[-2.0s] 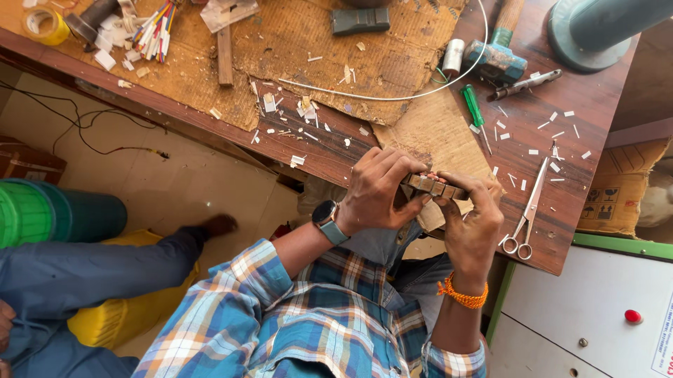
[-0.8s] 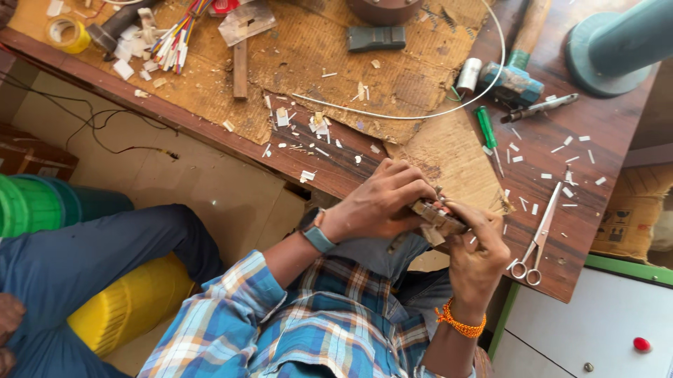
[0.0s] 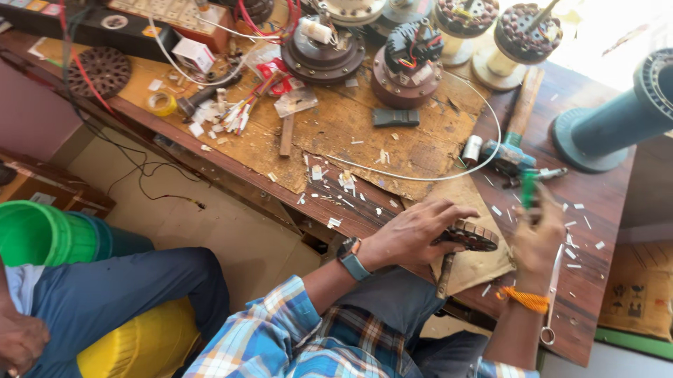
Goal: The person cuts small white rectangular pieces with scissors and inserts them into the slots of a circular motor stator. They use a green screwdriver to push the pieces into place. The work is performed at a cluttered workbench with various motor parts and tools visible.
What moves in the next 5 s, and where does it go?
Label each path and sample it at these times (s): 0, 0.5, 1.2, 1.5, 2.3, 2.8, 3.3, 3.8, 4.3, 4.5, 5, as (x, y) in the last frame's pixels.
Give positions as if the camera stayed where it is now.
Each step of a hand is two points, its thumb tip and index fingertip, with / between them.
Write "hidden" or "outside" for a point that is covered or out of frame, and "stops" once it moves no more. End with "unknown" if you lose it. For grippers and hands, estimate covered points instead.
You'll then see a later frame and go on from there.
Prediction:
round motor stator with shaft: (467, 235) (471, 251) (476, 257) (476, 253) (465, 255) (470, 256) (471, 249) (472, 247) (472, 247) (472, 245) (465, 244)
green screwdriver: (527, 193) (557, 300) (537, 283) (529, 295) (579, 314) (551, 290) (547, 285) (546, 279) (544, 280) stops
left hand: (459, 247)/(473, 214) (462, 260)/(475, 233) (466, 266)/(480, 241) (467, 261)/(480, 236) (457, 266)/(469, 245) (463, 271)/(481, 244) (469, 258)/(484, 235) (472, 255)/(486, 231) (470, 256)/(485, 233) (469, 253)/(482, 231) (464, 251)/(476, 228)
right hand: (515, 205)/(534, 180) (533, 293)/(546, 283) (507, 272)/(520, 259) (500, 276)/(508, 267) (565, 311)/(561, 299) (542, 293)/(545, 277) (533, 287)/(540, 271) (529, 276)/(540, 267) (525, 272)/(537, 266) (519, 267)/(530, 262) (527, 279)/(533, 264)

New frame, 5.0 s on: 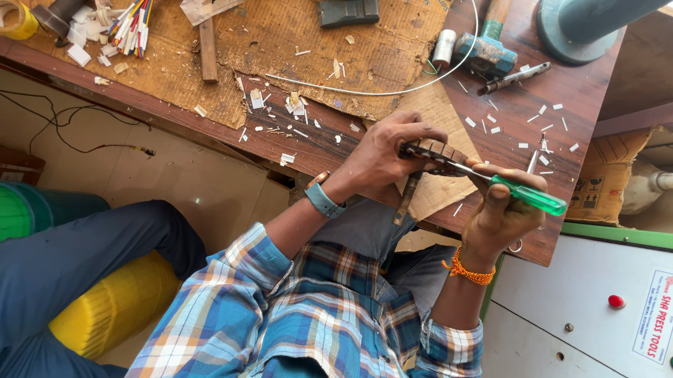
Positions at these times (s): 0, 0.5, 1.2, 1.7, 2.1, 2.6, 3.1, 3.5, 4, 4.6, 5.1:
round motor stator with shaft: (433, 158) (426, 155) (414, 176) (406, 184) (423, 161) (427, 145) (429, 147) (422, 145) (424, 126) (420, 161) (451, 127)
green screwdriver: (511, 189) (500, 195) (500, 212) (477, 216) (516, 195) (499, 164) (486, 161) (531, 157) (476, 175) (528, 210) (470, 170)
left hand: (432, 166)/(445, 138) (425, 167)/(436, 137) (407, 183)/(420, 160) (396, 199)/(405, 185) (414, 170)/(426, 145) (420, 164)/(441, 121) (420, 152)/(448, 124) (419, 141)/(449, 117) (426, 161)/(426, 95) (407, 171)/(438, 138) (445, 178)/(460, 125)
right hand: (499, 189)/(505, 171) (480, 189)/(488, 175) (492, 206)/(490, 195) (483, 217)/(478, 205) (517, 198)/(511, 184) (475, 154)/(485, 142) (457, 152)/(464, 144) (536, 155)/(515, 147) (491, 180)/(473, 167) (528, 212)/(515, 193) (496, 176)/(480, 163)

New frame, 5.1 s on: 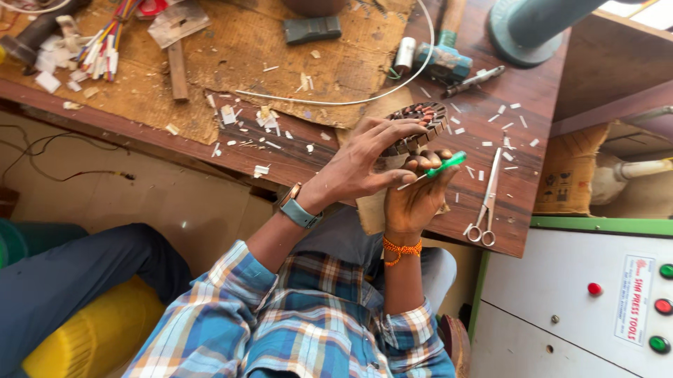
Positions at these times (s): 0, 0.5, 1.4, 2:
round motor stator with shaft: (414, 128) (405, 129) (386, 153) (391, 156)
green screwdriver: (437, 169) (474, 210) (481, 187) (440, 153)
left hand: (412, 176)/(420, 125) (410, 131)/(436, 100) (375, 169)/(400, 133) (387, 169)/(416, 132)
right hand: (462, 172)/(446, 161) (487, 214)/(471, 197) (464, 181)/(471, 171) (412, 147)/(428, 149)

